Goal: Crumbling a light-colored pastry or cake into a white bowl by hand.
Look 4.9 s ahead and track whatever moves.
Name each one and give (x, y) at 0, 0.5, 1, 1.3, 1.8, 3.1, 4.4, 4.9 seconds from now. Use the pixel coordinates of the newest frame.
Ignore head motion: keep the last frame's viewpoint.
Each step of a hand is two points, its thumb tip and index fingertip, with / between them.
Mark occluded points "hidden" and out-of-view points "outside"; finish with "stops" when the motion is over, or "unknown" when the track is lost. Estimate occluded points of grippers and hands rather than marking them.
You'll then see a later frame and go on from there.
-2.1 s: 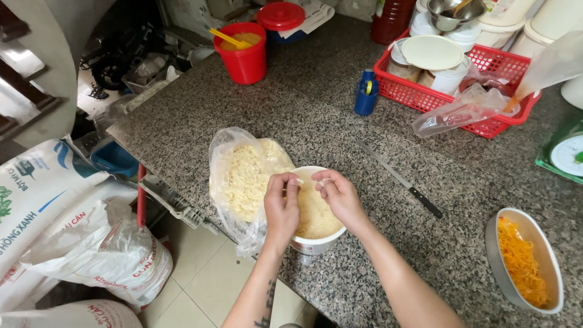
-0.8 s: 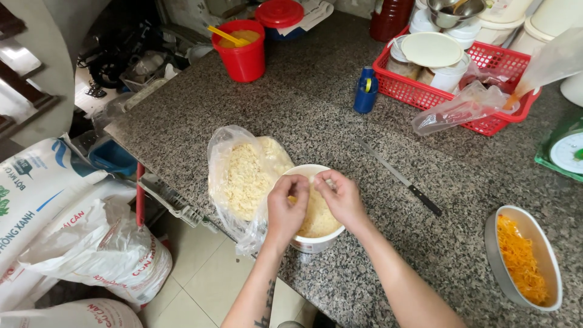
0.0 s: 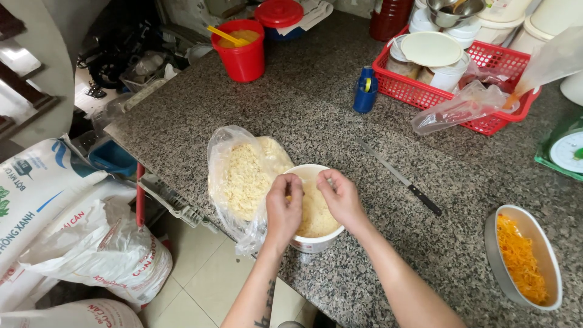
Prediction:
small pale pastry piece: (327, 181) (320, 183) (313, 185) (326, 184) (312, 183) (328, 187) (312, 184) (312, 184)
left hand: (297, 182)/(301, 184) (299, 180)/(303, 184) (304, 183)/(306, 181) (301, 183)/(303, 180) (302, 182)/(306, 185) (295, 178)/(302, 181) (308, 185)/(310, 189) (312, 187)/(311, 185)
right hand: (321, 179)/(316, 179) (319, 178)/(313, 179) (324, 175)/(311, 182) (331, 174)/(320, 163) (322, 184)/(311, 173) (329, 177)/(326, 166) (316, 186)/(312, 187) (317, 183)/(314, 184)

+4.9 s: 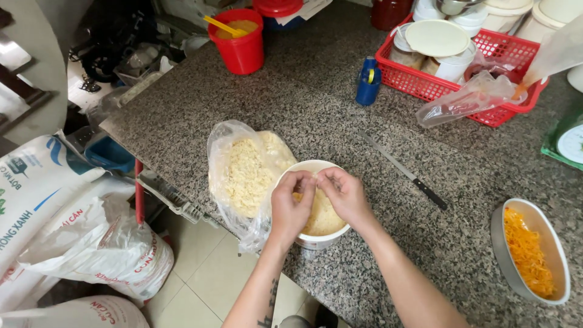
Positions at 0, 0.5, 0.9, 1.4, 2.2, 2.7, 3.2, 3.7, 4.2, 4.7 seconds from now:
small pale pastry piece: (314, 179) (317, 181) (314, 179) (321, 172) (320, 184) (313, 173) (319, 167) (313, 171) (333, 171) (310, 169)
left hand: (314, 182)/(313, 180) (312, 181)/(309, 175) (312, 182)/(309, 179) (321, 180)/(317, 172) (319, 191)/(317, 182) (309, 178)/(312, 176) (300, 169)/(305, 169) (309, 174)/(310, 174) (302, 170)/(306, 169) (305, 172)/(309, 168)
right hand: (319, 178)/(315, 178) (325, 179)/(320, 180) (321, 180)/(315, 183) (325, 173)/(320, 187) (322, 153)/(304, 162) (321, 169)/(312, 162) (323, 166)/(317, 160) (318, 170)/(316, 150) (323, 167)/(319, 150) (310, 173)/(308, 173)

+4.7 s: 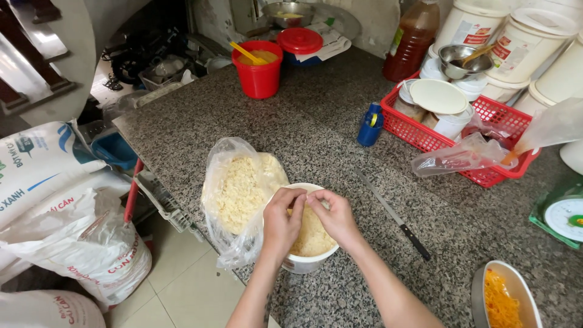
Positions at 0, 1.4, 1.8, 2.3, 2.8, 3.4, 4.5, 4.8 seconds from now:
small pale pastry piece: (307, 196) (310, 196) (306, 197) (308, 196) (305, 186) (319, 186) (305, 188) (317, 195)
right hand: (307, 200)/(305, 199) (315, 198)/(312, 182) (314, 194)/(305, 194) (309, 198)/(305, 198) (308, 191)/(304, 191) (312, 188)/(308, 187) (308, 193)/(305, 190) (307, 193)/(304, 192)

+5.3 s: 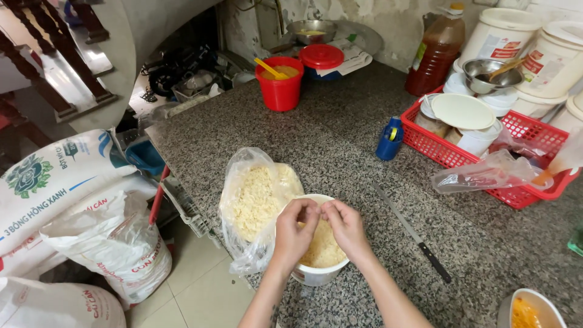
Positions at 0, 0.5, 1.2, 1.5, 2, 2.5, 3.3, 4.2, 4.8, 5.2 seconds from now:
small pale pastry piece: (322, 209) (330, 220) (315, 207) (316, 208) (323, 211) (319, 212) (333, 208) (320, 211) (331, 209) (318, 211)
left hand: (319, 211)/(317, 210) (326, 226)/(327, 219) (308, 208)/(309, 208) (308, 208)/(311, 207) (305, 210)/(307, 210) (316, 213)/(317, 215) (307, 210)/(310, 212) (317, 215)/(318, 220) (306, 209)/(310, 212) (315, 213)/(315, 217)
right hand: (327, 205)/(318, 212) (339, 197)/(327, 189) (330, 210)/(319, 206) (324, 209)/(319, 210) (324, 210)/(318, 210) (322, 212)/(316, 214) (329, 207)/(324, 208) (321, 214)/(320, 212) (330, 208)/(323, 210) (322, 212)/(317, 215)

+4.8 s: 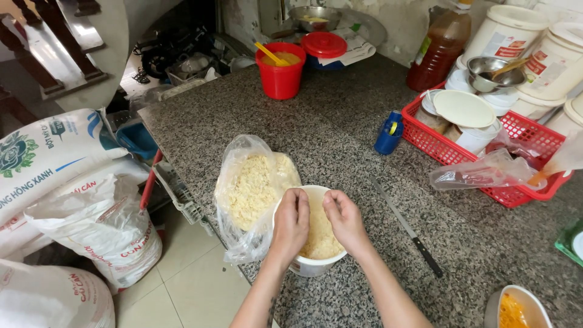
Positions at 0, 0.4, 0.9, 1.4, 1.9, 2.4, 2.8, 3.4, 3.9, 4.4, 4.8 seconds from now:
small pale pastry piece: (330, 200) (316, 201) (325, 198) (319, 203) (325, 196) (317, 199) (324, 196) (317, 200) (318, 201) (327, 196) (317, 201)
left hand: (305, 199)/(308, 201) (313, 203)/(313, 206) (307, 200)/(306, 197) (319, 210)/(319, 209) (305, 198)/(310, 196) (316, 205)/(315, 204) (314, 201)/(314, 204) (315, 204)/(315, 208) (316, 205)/(315, 208) (308, 204)/(308, 202) (315, 208)/(313, 208)
right hand: (328, 199)/(321, 200) (320, 202)/(315, 204) (322, 200)/(324, 191) (322, 199)/(317, 187) (329, 199)/(324, 188) (320, 200)/(316, 200) (327, 195)/(322, 196) (319, 200)/(315, 200) (320, 201)/(316, 202) (329, 196)/(323, 196) (319, 202)/(315, 202)

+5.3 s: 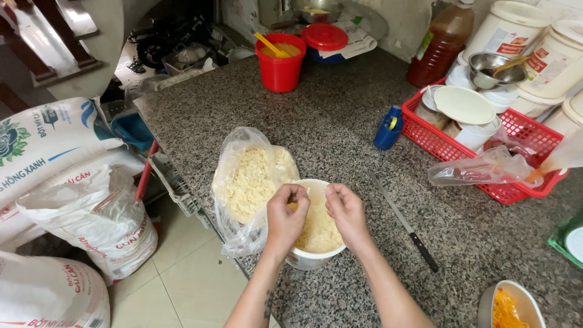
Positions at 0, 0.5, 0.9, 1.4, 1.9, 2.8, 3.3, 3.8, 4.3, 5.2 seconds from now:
left hand: (306, 197)/(306, 196) (311, 201)/(311, 200) (308, 191)/(309, 190) (318, 197)/(316, 193) (315, 197)/(316, 198) (317, 201)/(316, 201) (310, 192)/(312, 192) (312, 197)/(314, 196) (319, 200)/(318, 200) (322, 199)/(322, 200)
right hand: (329, 190)/(323, 190) (322, 194)/(317, 194) (328, 191)/(320, 192) (323, 193)/(317, 191) (322, 194)/(316, 196) (324, 194)/(320, 183) (329, 191)/(321, 186) (325, 193)/(322, 186) (325, 196)/(329, 174) (327, 196)/(323, 178)

